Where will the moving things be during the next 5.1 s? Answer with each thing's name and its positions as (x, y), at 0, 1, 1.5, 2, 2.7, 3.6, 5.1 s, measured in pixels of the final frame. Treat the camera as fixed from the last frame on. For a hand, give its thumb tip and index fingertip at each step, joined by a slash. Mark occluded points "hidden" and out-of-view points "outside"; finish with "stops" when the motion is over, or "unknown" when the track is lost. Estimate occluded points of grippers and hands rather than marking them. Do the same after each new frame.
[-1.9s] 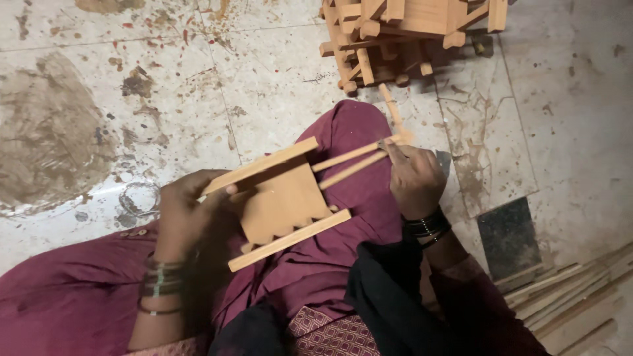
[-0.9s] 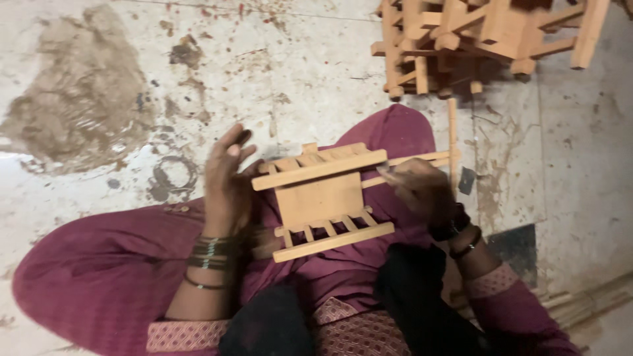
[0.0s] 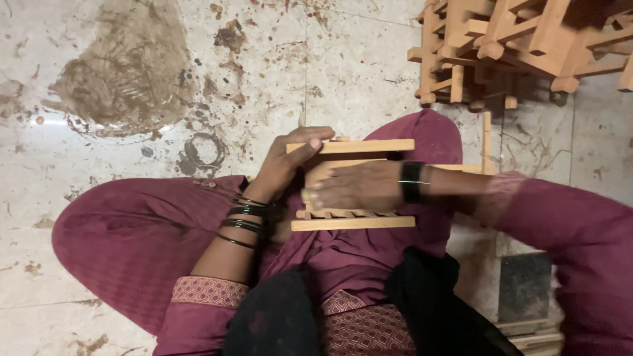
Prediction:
wooden toy cart with slatted sides: (341, 173) (338, 190) (338, 182) (351, 188) (346, 188) (347, 187) (347, 194)
small grey folded sandpaper piece: (308, 195) hidden hidden (389, 187) (402, 143) (334, 156) (340, 159)
left hand: (318, 143)/(330, 136) (327, 146)/(334, 122) (315, 127)/(327, 118) (336, 173)/(341, 160) (323, 168)/(285, 93) (329, 167)/(278, 102) (334, 183)/(287, 104)
right hand: (346, 204)/(316, 199) (349, 184)/(323, 165) (340, 190)/(324, 151) (396, 195)/(389, 183) (407, 137)/(397, 125) (341, 153)/(336, 144) (363, 152)/(351, 155)

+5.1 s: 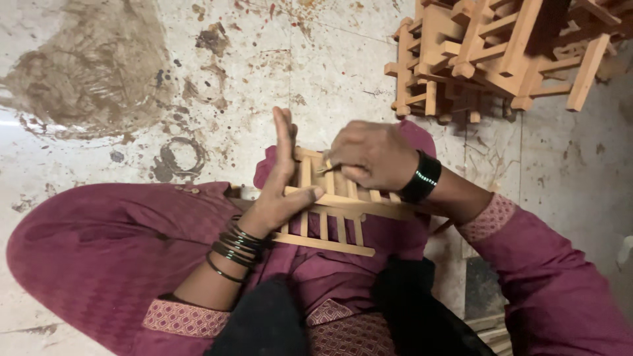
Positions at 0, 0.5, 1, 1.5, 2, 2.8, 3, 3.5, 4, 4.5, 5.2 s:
small grey folded sandpaper piece: (325, 166) (385, 147) (378, 149) (372, 151) (366, 154) (356, 158) (353, 154) (357, 162) (351, 131) (368, 134) (331, 146)
left hand: (322, 190)/(274, 110) (321, 190)/(281, 106) (321, 185)/(289, 101) (319, 189)/(291, 109) (321, 189)/(299, 110) (317, 196)/(303, 118) (321, 194)/(315, 120) (321, 203)/(312, 122) (318, 195)/(304, 118) (321, 188)/(305, 112) (322, 185)/(316, 113)
right hand: (347, 160)/(336, 163) (398, 149)/(383, 146) (347, 146)/(350, 143) (341, 155)/(348, 150) (370, 143)/(371, 141) (344, 145)/(344, 146) (349, 146)/(349, 146) (351, 155)/(352, 152) (352, 124)/(350, 108) (363, 137)/(366, 134) (340, 153)/(352, 148)

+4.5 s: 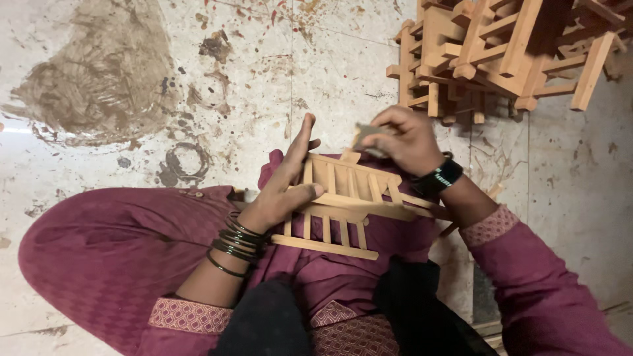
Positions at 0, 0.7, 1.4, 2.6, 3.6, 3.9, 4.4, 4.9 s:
wooden toy cart with slatted sides: (340, 202) (342, 201) (342, 200) (341, 202) (331, 209) (323, 213) (292, 167) (214, 108)
small grey folded sandpaper piece: (370, 136) (334, 149) (357, 149) (353, 147) (407, 199) (409, 210) (406, 216) (313, 108)
left hand: (322, 191)/(307, 116) (324, 188)/(317, 117) (319, 186)/(313, 117) (318, 186)/(312, 117) (297, 186)/(313, 134) (338, 167)/(330, 158) (247, 126)/(247, 125) (192, 120)/(205, 121)
right hand: (365, 140)/(369, 136) (343, 156)/(354, 151) (355, 158)/(366, 151) (368, 141)/(359, 138) (421, 202)/(409, 192) (423, 212)/(416, 204) (424, 217)/(417, 208) (317, 116)/(314, 97)

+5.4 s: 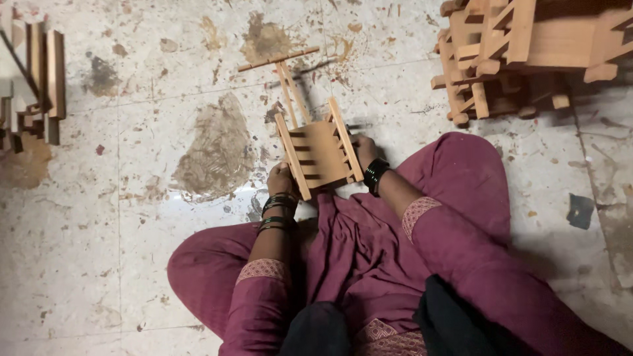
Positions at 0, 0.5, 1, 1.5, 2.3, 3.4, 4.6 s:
wooden toy cart with slatted sides: (318, 153) (316, 155) (312, 157) (306, 159) (309, 158) (311, 157) (327, 148)
small grey folded sandpaper piece: (356, 132) (354, 126) (341, 143) (335, 142) (336, 141) (341, 145) hidden
left hand: (283, 150)/(289, 150) (275, 145)/(256, 140) (290, 171)/(267, 133) (284, 176)/(268, 133) (285, 175)/(266, 134) (286, 173)/(261, 135) (310, 157)/(280, 123)
right hand: (339, 132)/(331, 133) (346, 127)/(348, 129) (337, 138)/(339, 131) (332, 135)/(335, 127) (341, 136)/(337, 127) (340, 141)/(336, 135) (361, 121)/(353, 116)

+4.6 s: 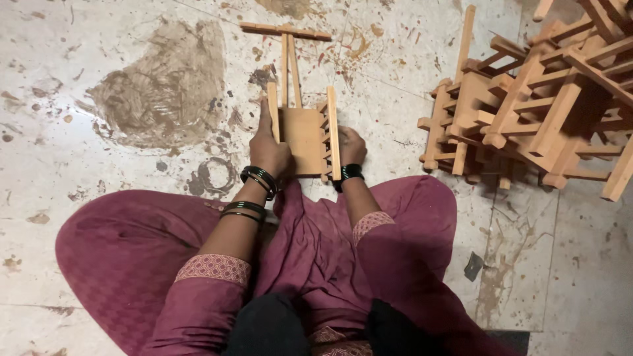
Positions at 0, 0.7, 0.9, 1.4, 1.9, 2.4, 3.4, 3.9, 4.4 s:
wooden toy cart with slatted sides: (302, 138) (281, 139) (280, 139) (291, 140) (303, 142) (292, 145) (278, 144) stops
small grey folded sandpaper piece: hidden (340, 137) (333, 131) (345, 124) (359, 133) (331, 150) (320, 142) (313, 150) (308, 144)
left hand: (279, 140)/(261, 87) (248, 139)/(255, 90) (248, 141)/(255, 92) (261, 136)/(255, 84) (276, 137)/(268, 85) (269, 130)/(261, 87) (245, 142)/(247, 89) (241, 142)/(244, 88) (240, 145)/(243, 91)
right hand: (342, 124)/(336, 116) (342, 143)/(345, 119) (336, 141)/(343, 111) (345, 136)/(350, 107) (366, 116)/(359, 117) (329, 133)/(326, 135) (315, 148)/(319, 136) (312, 153)/(310, 150) (309, 142)/(312, 145)

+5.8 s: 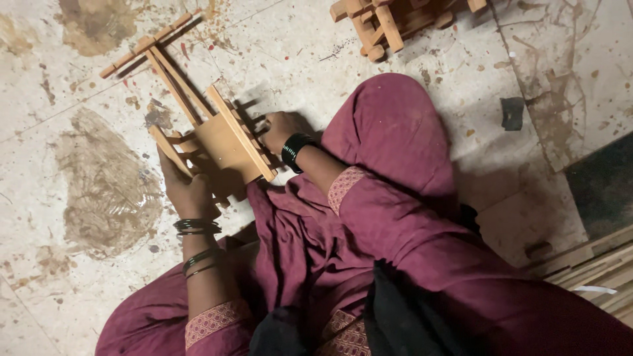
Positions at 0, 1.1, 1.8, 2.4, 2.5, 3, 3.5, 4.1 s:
wooden toy cart with slatted sides: (226, 150) (225, 151) (220, 148) (222, 150) (222, 150) (227, 145) (239, 118) (225, 106)
left hand: (197, 176)/(159, 139) (198, 176)/(160, 141) (197, 179)/(156, 141) (198, 176)/(159, 139) (198, 176)/(158, 141) (197, 161)/(165, 137) (213, 123)/(177, 105) (215, 119)/(169, 97)
right hand: (260, 129)/(256, 126) (258, 126)/(259, 123) (252, 121)/(257, 121) (255, 120)/(257, 120) (253, 119)/(256, 120) (254, 129)/(260, 121) (245, 87)/(252, 91) (238, 75)/(244, 73)

